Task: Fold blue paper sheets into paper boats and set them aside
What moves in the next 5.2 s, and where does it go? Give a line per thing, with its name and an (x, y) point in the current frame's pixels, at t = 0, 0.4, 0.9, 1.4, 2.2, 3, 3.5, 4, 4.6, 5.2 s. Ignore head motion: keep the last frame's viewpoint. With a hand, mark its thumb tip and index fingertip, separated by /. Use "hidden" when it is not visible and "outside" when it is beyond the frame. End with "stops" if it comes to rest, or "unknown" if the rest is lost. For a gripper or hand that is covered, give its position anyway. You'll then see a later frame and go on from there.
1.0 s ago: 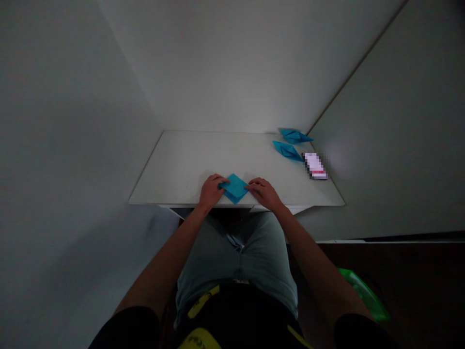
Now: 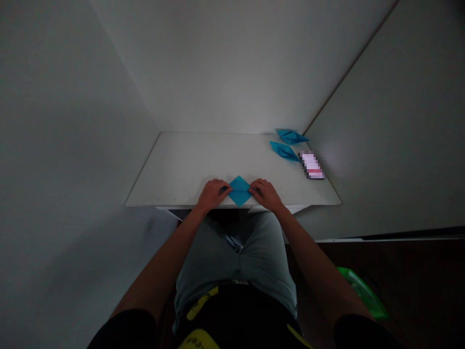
left hand: (231, 189)/(231, 189) (230, 188)/(233, 181) (237, 210)/(241, 188) (235, 184)/(236, 184) (240, 206)/(240, 191) (237, 177)/(237, 180) (238, 179)/(236, 177) (243, 187)/(242, 186) (244, 190)/(245, 178) (243, 187)/(243, 179)
right hand: (249, 189)/(249, 190) (252, 188)/(245, 181) (245, 210)/(241, 189) (249, 185)/(246, 182) (245, 197)/(242, 191) (241, 186)/(242, 189) (242, 188)/(238, 177) (242, 186)/(240, 174) stops

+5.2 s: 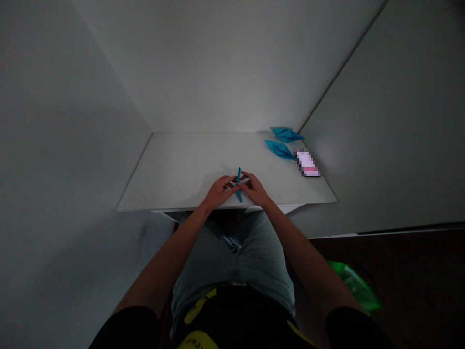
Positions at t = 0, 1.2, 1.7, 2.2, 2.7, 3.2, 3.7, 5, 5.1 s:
folded blue paper boat: (239, 184) (238, 185) (237, 186) (239, 182) (239, 187) (239, 185) (236, 174) (232, 179) (232, 178)
left hand: (239, 187)/(239, 179) (235, 188)/(237, 178) (229, 183)/(234, 173) (233, 184)/(234, 178) (236, 182)/(235, 183) (234, 179)/(233, 183) (217, 170)/(216, 175) (211, 167)/(213, 178) (212, 167)/(213, 178)
right hand: (238, 184)/(238, 172) (238, 186)/(238, 175) (242, 182)/(239, 177) (248, 179)/(245, 179) (245, 181)/(243, 179) (243, 179)/(243, 185) (254, 172)/(255, 178) (251, 174)/(247, 189) (254, 172)/(247, 185)

